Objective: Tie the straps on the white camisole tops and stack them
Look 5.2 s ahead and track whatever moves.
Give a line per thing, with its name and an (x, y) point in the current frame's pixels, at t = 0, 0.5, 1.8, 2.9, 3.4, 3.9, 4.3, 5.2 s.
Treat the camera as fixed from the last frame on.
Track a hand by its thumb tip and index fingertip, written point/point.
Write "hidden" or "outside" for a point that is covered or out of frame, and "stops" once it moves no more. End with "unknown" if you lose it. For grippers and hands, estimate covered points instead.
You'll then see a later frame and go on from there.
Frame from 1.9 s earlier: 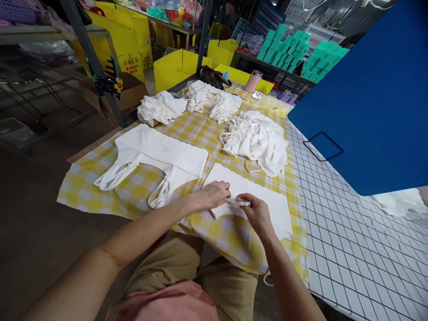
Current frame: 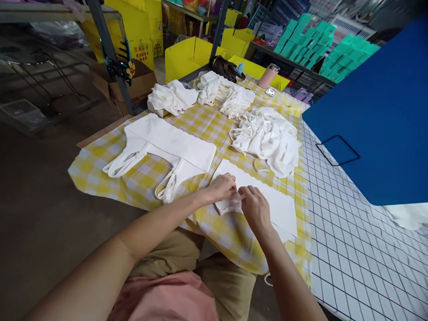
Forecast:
white camisole top: (259, 198) (257, 202) (253, 197) (251, 218) (263, 221) (170, 195) (169, 144) (175, 146)
left hand: (234, 190)/(236, 194) (225, 191)/(235, 197) unknown
right hand: (246, 196)/(237, 198) (235, 239)/(230, 220) (288, 206)/(295, 210) (291, 262)/(285, 258) (322, 260)/(311, 253) (272, 240)/(260, 243) (215, 147)/(215, 155) (215, 148)/(214, 153)

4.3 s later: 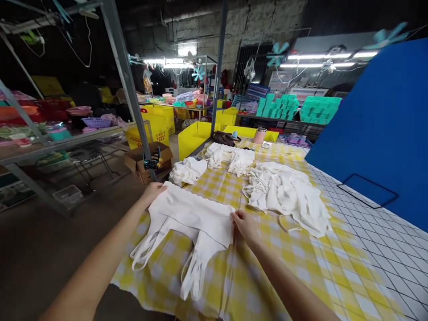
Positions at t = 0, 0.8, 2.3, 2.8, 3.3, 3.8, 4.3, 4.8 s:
white camisole top: hidden hidden (290, 204) (301, 241) (263, 273) (291, 311) (291, 314) (309, 311)
left hand: (169, 187)/(165, 192) (171, 189)/(166, 190) (283, 220)/(278, 224) (287, 244)/(286, 253) (262, 268)/(252, 250) (242, 249)/(244, 247) outside (287, 251)/(291, 236)
right hand: (233, 212)/(235, 221) (233, 211)/(233, 216) (287, 205)/(283, 203) (296, 277)/(287, 291) (290, 258)/(285, 259) (362, 317)/(353, 314) outside (362, 308)/(361, 300)

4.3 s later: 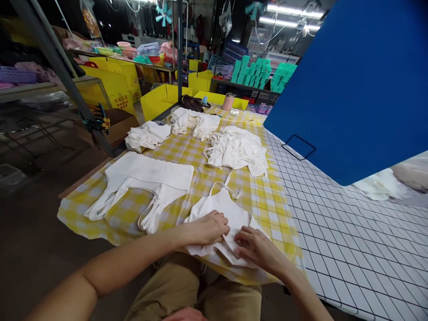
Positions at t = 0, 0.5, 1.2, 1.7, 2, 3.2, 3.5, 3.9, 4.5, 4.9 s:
white camisole top: (224, 228) (235, 223) (231, 218) (252, 221) (245, 216) (248, 228) (237, 226) (233, 219) (234, 214) (234, 214)
left hand: (223, 241)/(225, 237) (226, 190)/(231, 179) (243, 259)/(239, 256) (219, 242)/(219, 239) (214, 225)/(211, 224) (207, 179)/(197, 183) (203, 189)/(201, 188) (201, 192)/(207, 176) (215, 217)/(220, 200) (214, 227)/(216, 207)
right hand: (237, 247)/(236, 247) (265, 214)/(268, 211) (228, 207)/(225, 211) (298, 184)/(288, 181) (300, 192)/(291, 189) (298, 210)/(294, 213) (271, 213)/(274, 208) (270, 208)/(272, 203) (255, 207)/(253, 198) (229, 184)/(231, 190)

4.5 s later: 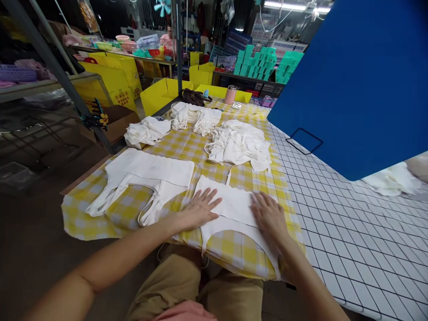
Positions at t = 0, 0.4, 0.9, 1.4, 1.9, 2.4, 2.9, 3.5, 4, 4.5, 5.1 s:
white camisole top: (234, 211) (234, 211) (234, 211) (234, 211) (238, 212) (248, 214) (241, 212) (234, 209) (235, 210) (235, 210) (242, 212)
left hand: (216, 214)/(221, 197) (215, 224)/(217, 203) (205, 214)/(209, 204) (198, 208)/(201, 209) (196, 204)/(199, 210) (213, 212)/(213, 216) (204, 192)/(206, 182) (198, 189)/(203, 181) (203, 192)/(207, 188) (239, 217)/(242, 204) (283, 262)/(282, 238)
right hand: (257, 204)/(256, 194) (230, 181)/(233, 187) (226, 181)/(228, 181) (261, 178)/(259, 177) (272, 199)/(271, 200) (283, 199)/(281, 201) (287, 233)/(278, 226) (275, 213)/(272, 201) (287, 233)/(289, 218) (289, 293)/(287, 289) outside

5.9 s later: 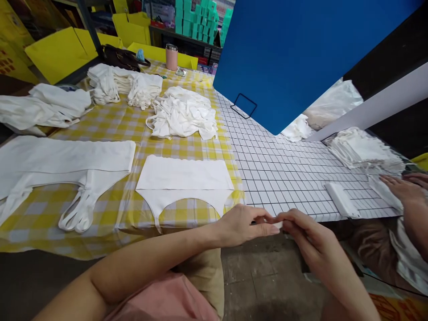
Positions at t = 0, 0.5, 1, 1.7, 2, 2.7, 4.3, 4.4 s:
left hand: (280, 230)/(278, 228) (253, 217)/(246, 229) (207, 189)/(206, 186) (207, 185)/(206, 186) (207, 185)/(207, 185) (206, 184)/(207, 186) (158, 200)/(167, 186) (158, 201)/(166, 187)
right hand: (284, 222)/(273, 221) (246, 214)/(239, 209) (230, 195)/(232, 196) (210, 183)/(206, 185) (210, 182)/(208, 185) (219, 186)/(211, 190) unknown

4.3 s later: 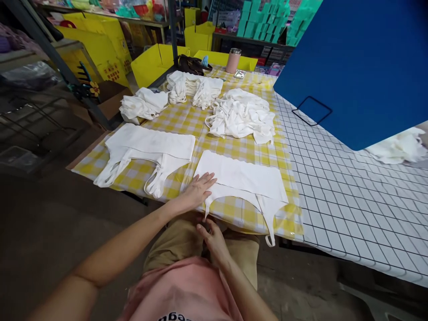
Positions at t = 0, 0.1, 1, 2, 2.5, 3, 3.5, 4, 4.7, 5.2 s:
left hand: (209, 191)/(218, 180) (209, 192)/(217, 181) (218, 191)/(226, 180) (230, 187)/(230, 189) (220, 181)/(220, 182) (222, 179)/(220, 181) (221, 178)/(222, 181) (219, 180)/(221, 184) (206, 156)/(205, 152) (206, 155)/(206, 155)

